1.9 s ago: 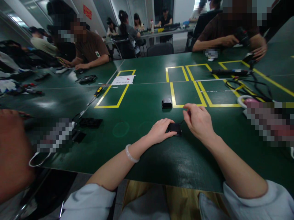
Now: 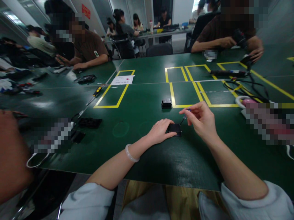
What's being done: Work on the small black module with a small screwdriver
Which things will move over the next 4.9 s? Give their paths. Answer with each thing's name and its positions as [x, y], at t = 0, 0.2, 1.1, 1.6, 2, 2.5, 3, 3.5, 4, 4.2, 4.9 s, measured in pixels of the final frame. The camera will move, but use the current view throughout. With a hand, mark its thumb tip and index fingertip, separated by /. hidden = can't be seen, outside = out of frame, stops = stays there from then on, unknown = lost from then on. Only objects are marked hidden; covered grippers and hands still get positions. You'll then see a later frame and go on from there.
right hand: [185, 112]/[190, 111] [186, 112]/[190, 111] [190, 111]/[183, 106] [186, 115]/[184, 106] [187, 114]/[186, 109] [186, 113]/[183, 106] [185, 112]/[183, 111] [185, 112]/[184, 110] [185, 112]/[183, 109] [185, 113]/[183, 111] [185, 112]/[183, 111]

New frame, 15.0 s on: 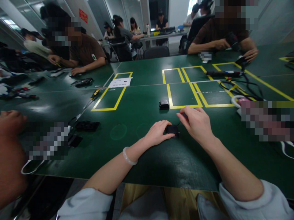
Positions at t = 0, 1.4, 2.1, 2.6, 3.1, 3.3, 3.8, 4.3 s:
right hand: [179, 115]/[181, 116] [179, 114]/[179, 114] [180, 114]/[179, 114] [181, 114]/[179, 109] [180, 114]/[179, 112] [181, 114]/[179, 112] [180, 114]/[180, 112] [180, 114]/[182, 116]

